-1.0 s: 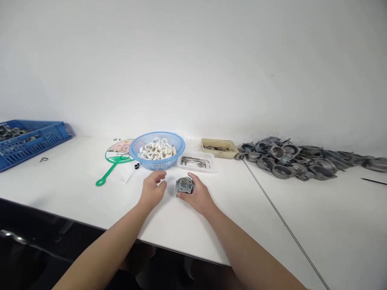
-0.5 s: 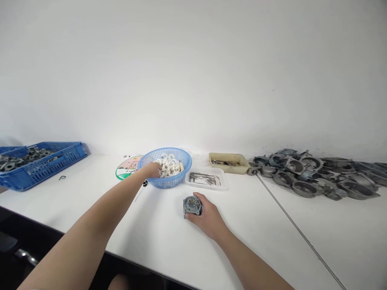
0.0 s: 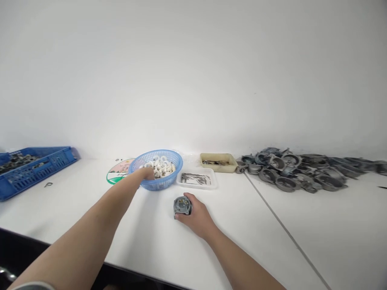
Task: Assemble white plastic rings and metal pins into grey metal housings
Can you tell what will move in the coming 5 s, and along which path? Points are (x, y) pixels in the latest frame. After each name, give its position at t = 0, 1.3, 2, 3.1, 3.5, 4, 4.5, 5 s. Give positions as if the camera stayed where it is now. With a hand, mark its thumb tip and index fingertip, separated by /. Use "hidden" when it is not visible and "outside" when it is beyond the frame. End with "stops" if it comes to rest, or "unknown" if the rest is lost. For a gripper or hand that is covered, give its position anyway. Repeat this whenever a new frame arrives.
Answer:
white plastic ring: hidden (169, 188) (174, 198) (175, 203) stops
left hand: (154, 182)/(153, 179) (169, 183)/(170, 179) (175, 203)/(176, 186) (179, 212)/(180, 196) (179, 213)/(181, 198) (177, 211)/(180, 197) (177, 209)/(177, 196) (178, 209)/(177, 194)
right hand: (175, 215)/(183, 193) (171, 217)/(179, 195) (174, 214)/(180, 195) (170, 216)/(173, 197) (172, 216)/(178, 195) stops

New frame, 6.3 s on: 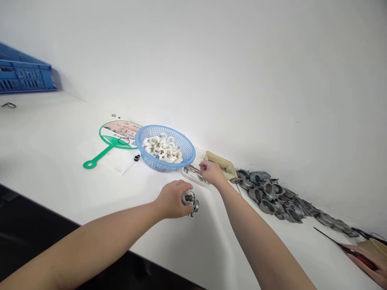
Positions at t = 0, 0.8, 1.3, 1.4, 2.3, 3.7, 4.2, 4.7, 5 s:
thin metal pin: hidden hidden hidden hidden (200, 210) (192, 204) (193, 204) stops
right hand: (202, 172)/(199, 167) (186, 168)/(186, 166) (189, 167)/(190, 166) (190, 168)/(190, 166) (203, 217)/(199, 217) (195, 213)/(191, 211) (195, 212)/(190, 211) (194, 209)/(190, 205) (194, 210)/(191, 206)

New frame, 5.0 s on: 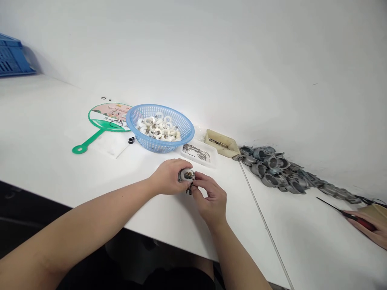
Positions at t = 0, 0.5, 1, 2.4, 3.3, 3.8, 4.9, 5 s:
thin metal pin: (193, 179) (193, 181) (194, 182) (192, 185) (192, 185) (193, 186) (194, 187) hidden
left hand: (187, 182)/(192, 170) (188, 183)/(194, 169) (187, 185)/(195, 168) (188, 187)/(196, 171) stops
right hand: (196, 187)/(191, 183) (196, 186)/(192, 185) (195, 187)/(198, 176) (194, 188)/(194, 188) (193, 189)/(198, 179) (193, 190)/(197, 178) (194, 192)/(202, 176) (192, 194)/(203, 175)

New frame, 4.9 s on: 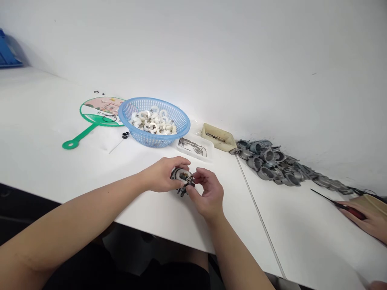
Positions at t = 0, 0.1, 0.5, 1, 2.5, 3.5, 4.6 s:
grey metal housing: (182, 179) (183, 178) (183, 177) (182, 179) (325, 226) hidden hidden
white plastic ring: (183, 175) (183, 174) (182, 175) (182, 175) (327, 223) hidden hidden
left hand: (182, 184)/(190, 164) (182, 183)/(190, 163) (182, 186)/(189, 161) (179, 157)/(178, 154) (179, 162)/(175, 158) unknown
right hand: (189, 185)/(197, 169) (187, 187)/(198, 168) (178, 187)/(186, 165) (178, 187)/(187, 165) (313, 218)/(335, 222) (167, 181)/(175, 157) (203, 167)/(202, 163)

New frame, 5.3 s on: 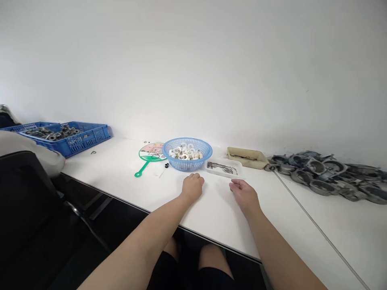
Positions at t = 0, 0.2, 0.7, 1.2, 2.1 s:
left hand: (196, 185)/(200, 186) (195, 187)/(199, 187) (196, 188)/(201, 190) (204, 186)/(206, 187) (205, 183)/(203, 191)

